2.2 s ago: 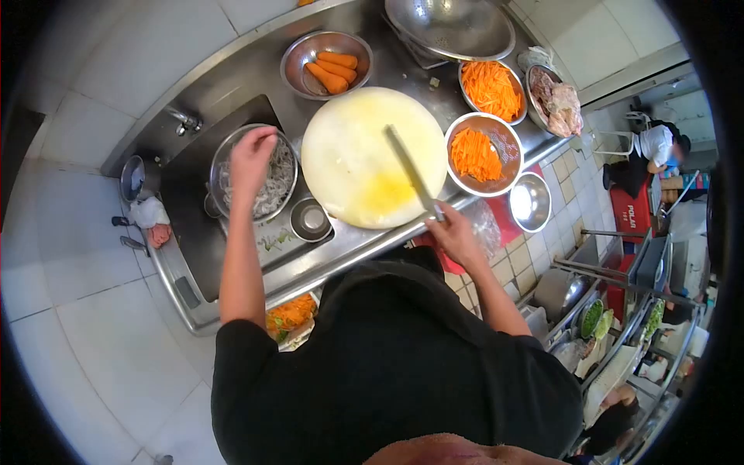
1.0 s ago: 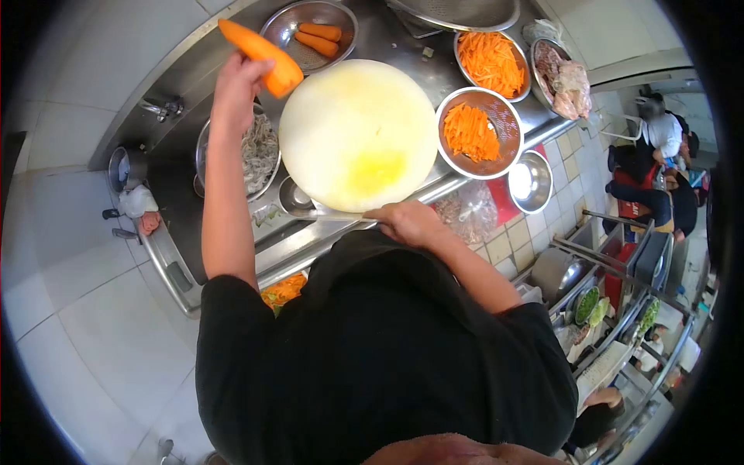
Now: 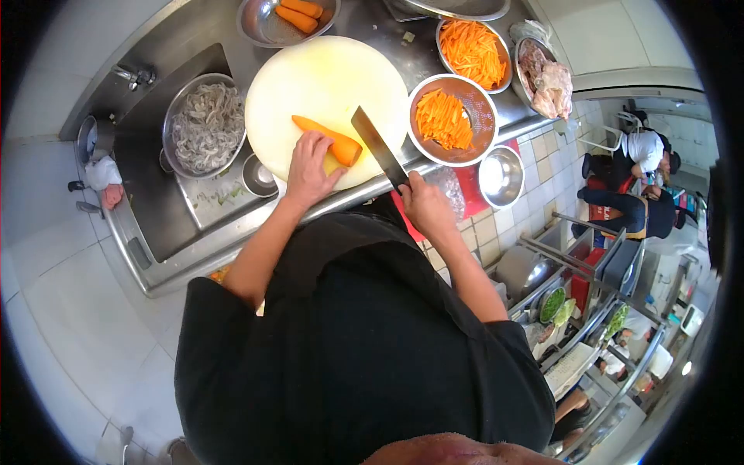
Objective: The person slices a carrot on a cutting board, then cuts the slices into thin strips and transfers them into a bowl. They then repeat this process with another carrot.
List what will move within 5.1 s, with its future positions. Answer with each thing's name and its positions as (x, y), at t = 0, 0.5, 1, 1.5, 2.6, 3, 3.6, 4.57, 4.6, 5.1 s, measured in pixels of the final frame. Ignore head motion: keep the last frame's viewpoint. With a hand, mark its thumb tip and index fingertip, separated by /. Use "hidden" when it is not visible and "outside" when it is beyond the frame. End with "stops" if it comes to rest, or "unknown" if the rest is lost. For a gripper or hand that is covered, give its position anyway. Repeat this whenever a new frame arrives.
cleaver with wooden handle: (380, 150) (376, 149) (372, 151) (361, 146) (368, 154) (354, 143) (349, 141) (347, 139) (348, 138) (355, 149)
right hand: (403, 188)/(413, 187) (403, 185)/(412, 183) (410, 188)/(416, 187) (394, 184)/(400, 180) (406, 195)/(411, 194) (386, 180)/(388, 177) (381, 180)/(382, 176) (377, 177)/(381, 174) (375, 175)/(380, 172) (384, 191)/(390, 189)

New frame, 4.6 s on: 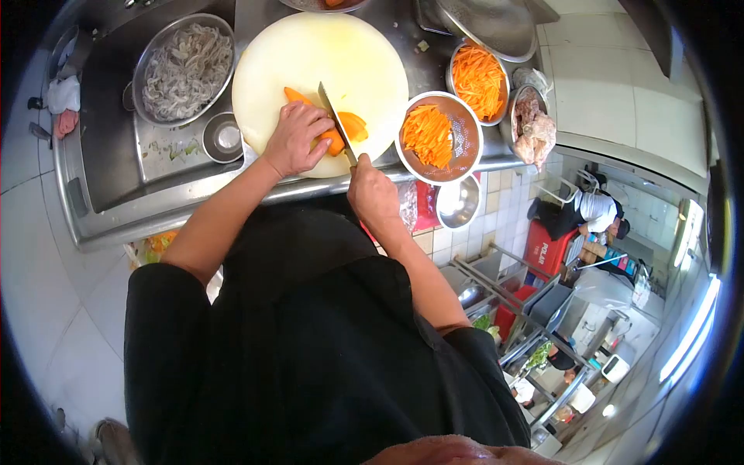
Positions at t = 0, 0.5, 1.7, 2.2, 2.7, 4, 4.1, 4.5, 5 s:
cleaver with wooden handle: (339, 127) (346, 140) (348, 143) (336, 129) (345, 147) (343, 145) (342, 144) (336, 129) (333, 133)
left hand: (328, 142)/(331, 125) (328, 142)/(330, 125) (323, 137)/(327, 123) (323, 137)/(325, 123) (323, 136)/(326, 121) (318, 133)/(320, 120) stops
right hand: (357, 172)/(362, 171) (364, 192)/(370, 191) (367, 197)/(374, 201) (353, 173)/(358, 173) (361, 199)/(370, 202) (368, 204)/(370, 201) (364, 202)/(367, 198) (358, 183)/(362, 179) (349, 188)/(354, 180)

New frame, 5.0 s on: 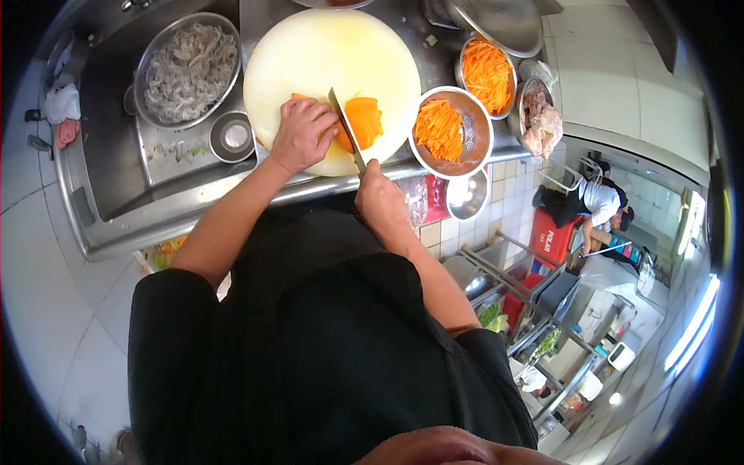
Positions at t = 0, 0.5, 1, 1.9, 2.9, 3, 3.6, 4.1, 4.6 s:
cleaver with wooden handle: (349, 131) (358, 144) (350, 131) (349, 138) (345, 133) (347, 138) (354, 151) (347, 139) (339, 131)
right hand: (367, 186)/(372, 178) (383, 200)/(386, 197) (374, 182)/(377, 178) (367, 180)/(374, 181) (365, 176)/(371, 178) (367, 181)/(373, 182) (375, 200)/(382, 202) (372, 187)/(379, 187) (358, 171)/(366, 173)

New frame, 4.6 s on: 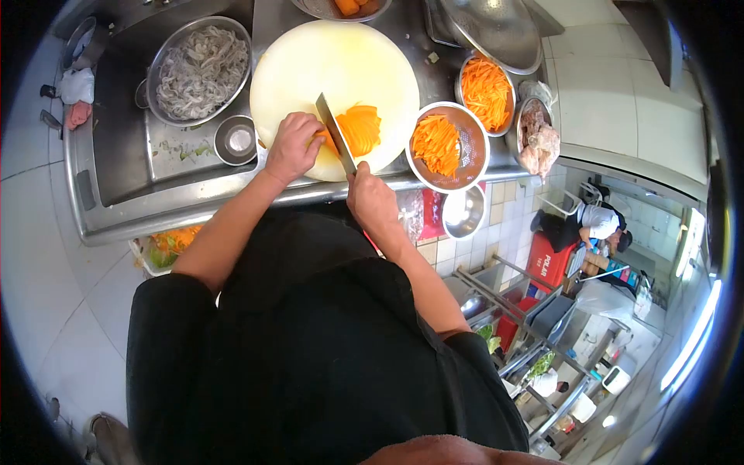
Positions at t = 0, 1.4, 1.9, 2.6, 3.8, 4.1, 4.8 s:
cleaver with wooden handle: (337, 137) (332, 137) (343, 153) (340, 150) (337, 147) (332, 146) (340, 143)
left hand: (321, 138)/(322, 129) (320, 137)/(321, 131) (318, 136)/(319, 129) (314, 132)/(314, 127) (309, 130)/(311, 126) (309, 132)/(310, 127) (195, 234)/(186, 227)
right hand: (354, 177)/(361, 179) (347, 179)/(357, 179) (366, 198)/(375, 198) (359, 190)/(367, 189) (362, 189)/(372, 189) (354, 186)/(362, 184) (358, 174)/(362, 167)

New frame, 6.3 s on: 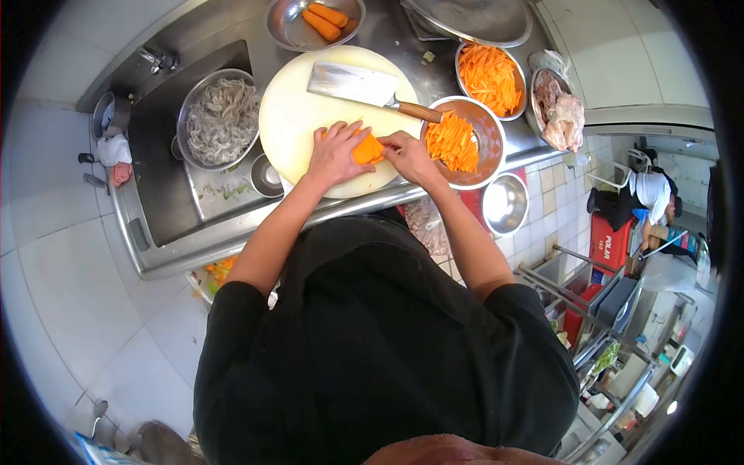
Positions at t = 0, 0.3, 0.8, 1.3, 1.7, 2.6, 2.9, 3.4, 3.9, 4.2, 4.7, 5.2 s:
cleaver with wooden handle: (366, 88) (366, 88) (366, 88) (366, 88) (366, 88) (366, 88) (366, 88) (366, 90) (399, 146) (387, 150) (384, 158) (379, 151)
large peeled carrot: (359, 146) (355, 149) (349, 154) (357, 151) (355, 153) (346, 155) (353, 153) (349, 153) stops
left hand: (371, 169)/(369, 130) (370, 176)/(365, 136) (316, 163)/(319, 137) (373, 174)/(376, 136) (376, 168)/(368, 127) (318, 161)/(317, 145) (372, 170)/(370, 136) (370, 171)/(368, 136) (363, 172)/(363, 159) (369, 166)/(372, 156) stops
right hand: (384, 153)/(381, 139) (377, 167)/(381, 139) (380, 167)/(382, 138) (379, 166)/(383, 138) (377, 168)/(381, 144) (379, 166)/(382, 143) (379, 167)/(381, 144) (417, 126)/(413, 105) (412, 203)/(423, 191) (401, 203)/(410, 178) (406, 192)/(406, 196) (403, 187)/(403, 190)

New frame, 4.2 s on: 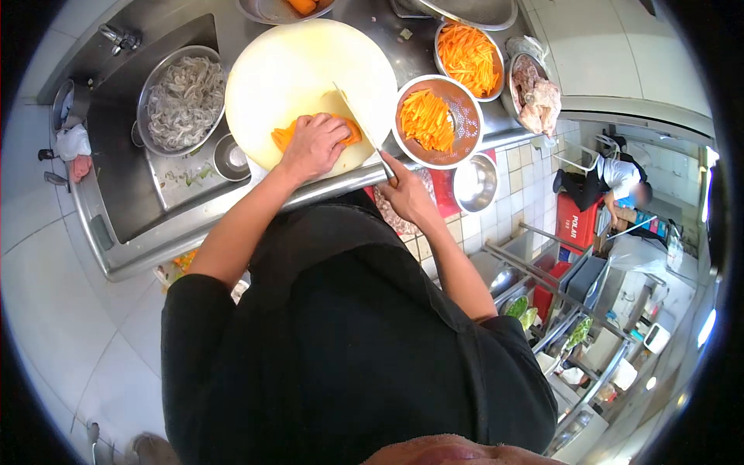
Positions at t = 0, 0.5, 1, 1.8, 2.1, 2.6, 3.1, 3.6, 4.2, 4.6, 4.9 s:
cleaver with wooden handle: (363, 128) (360, 137) (355, 129) (353, 126) (352, 135) (349, 132) (346, 130) (344, 131) (343, 131) (343, 141) (343, 142)
left hand: (344, 145)/(348, 135) (342, 146)/(349, 133) (344, 144)/(348, 132) (336, 151)/(338, 138) (337, 146)/(342, 135) (336, 147)/(340, 133) (335, 148)/(339, 136) (326, 152)/(329, 141) stops
right hand: (379, 184)/(387, 158) (385, 172)/(383, 176) (381, 167)/(380, 170) (383, 161)/(383, 175) (386, 174)/(382, 184) (378, 170)/(379, 175) (379, 166)/(378, 176) (375, 160)/(377, 184) (375, 168)/(374, 180) (373, 175)/(374, 190) (377, 177)/(375, 192)

